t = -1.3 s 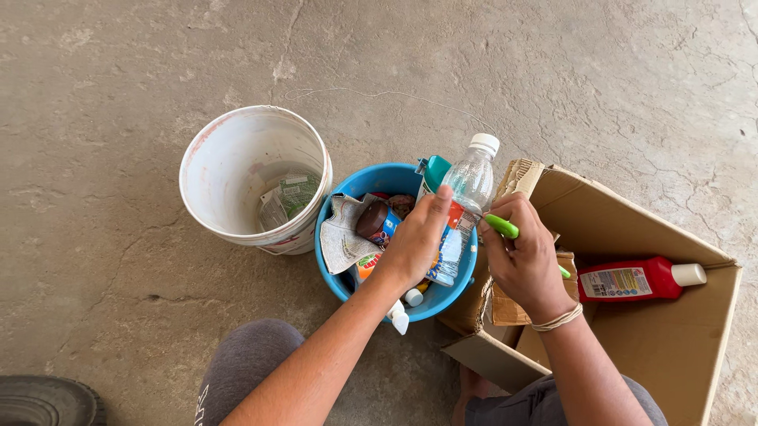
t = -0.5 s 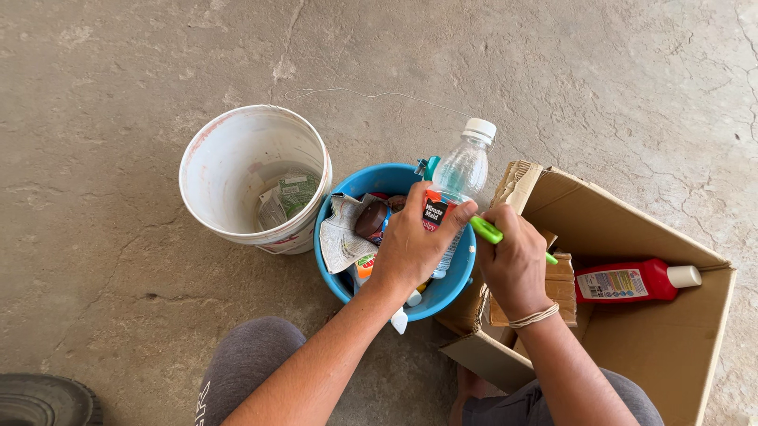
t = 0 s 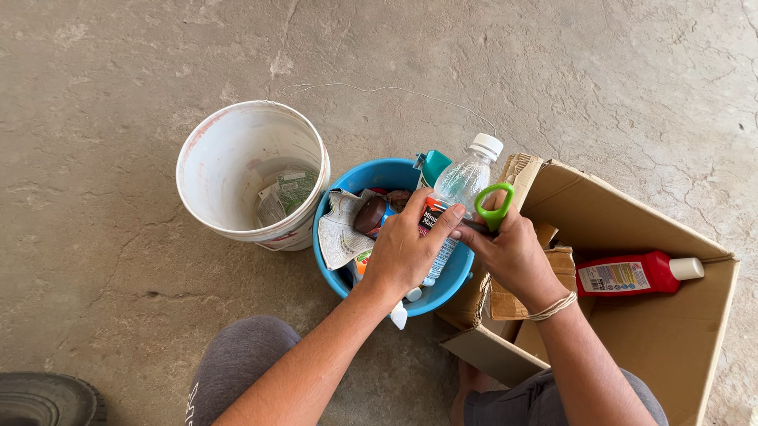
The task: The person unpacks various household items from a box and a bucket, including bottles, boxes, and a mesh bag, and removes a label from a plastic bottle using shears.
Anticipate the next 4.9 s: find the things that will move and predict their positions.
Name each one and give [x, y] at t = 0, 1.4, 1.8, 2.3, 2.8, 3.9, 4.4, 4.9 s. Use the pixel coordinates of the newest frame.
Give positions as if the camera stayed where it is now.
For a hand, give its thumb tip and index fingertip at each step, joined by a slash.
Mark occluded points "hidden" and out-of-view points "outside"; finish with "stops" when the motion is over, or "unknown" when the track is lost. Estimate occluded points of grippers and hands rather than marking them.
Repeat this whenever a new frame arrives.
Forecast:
clear plastic Minute Maid bottle with white cap: [455, 206] [445, 186] [450, 186] [453, 181] [427, 172] [488, 162] [471, 169] [430, 175]
green-handled scissors: [490, 217] [512, 216] [514, 222] [517, 219] [499, 228] [531, 221] [523, 220] [486, 231]
left hand: [461, 209]/[441, 201] [418, 181]/[430, 183] [477, 215]/[426, 171] [433, 175]/[462, 190] [396, 166]/[456, 176] [204, 156]/[233, 175] [281, 175]/[280, 171] [438, 196]/[428, 173]
right hand: [455, 232]/[477, 218] [493, 210]/[494, 194] [479, 207]/[475, 208] [492, 198]/[489, 202] [464, 214]/[460, 217] [493, 200]/[499, 200] [478, 210]/[483, 203] [451, 219]/[454, 203]

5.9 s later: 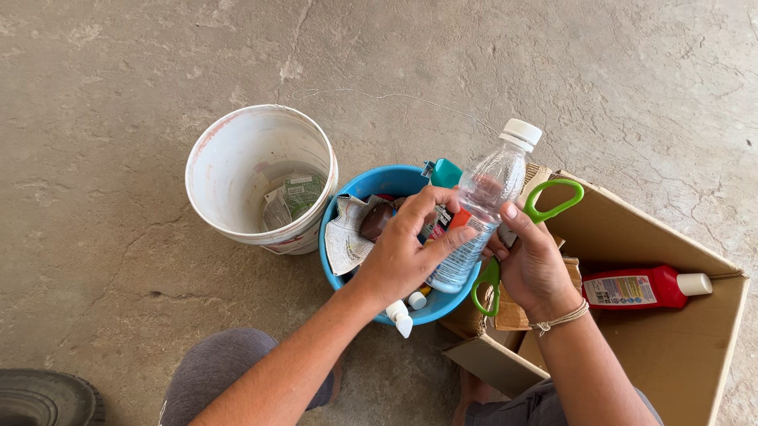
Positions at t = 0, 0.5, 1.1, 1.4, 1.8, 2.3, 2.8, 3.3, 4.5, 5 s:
clear plastic Minute Maid bottle with white cap: [483, 205] [491, 206] [487, 206] [481, 211] [480, 219] [495, 223] [480, 222] [473, 224] [460, 200] [446, 204]
green-handled scissors: [518, 228] [527, 223] [525, 225] [523, 229] [522, 230] [536, 217] [522, 224] [513, 227] [518, 220] [515, 236]
left hand: [476, 235]/[461, 209] [459, 218]/[458, 200] [451, 218]/[449, 212] [448, 218]/[443, 220] [441, 220]/[428, 224] [461, 241]/[474, 223] [456, 238]/[457, 223] [457, 233]/[442, 229] [436, 187]/[456, 206] [419, 185]/[441, 190]
right hand: [508, 203]/[483, 186] [497, 221]/[496, 183] [477, 235]/[513, 167] [468, 241]/[506, 172] [482, 241]/[496, 177] [522, 209]/[485, 191] [492, 204]/[490, 201] [477, 208]/[490, 201] [504, 196]/[511, 182] [484, 218]/[484, 219]

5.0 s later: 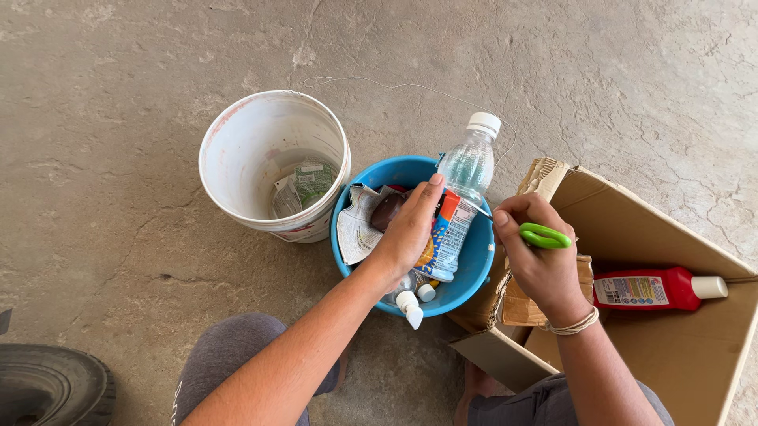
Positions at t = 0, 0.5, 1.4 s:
clear plastic Minute Maid bottle with white cap: [459, 198] [460, 217] [445, 184]
left hand: [434, 177]/[454, 184] [439, 192]/[462, 203] [425, 171]/[452, 181]
right hand: [498, 214]/[499, 214] [484, 222]/[492, 237] [515, 207]/[512, 212]

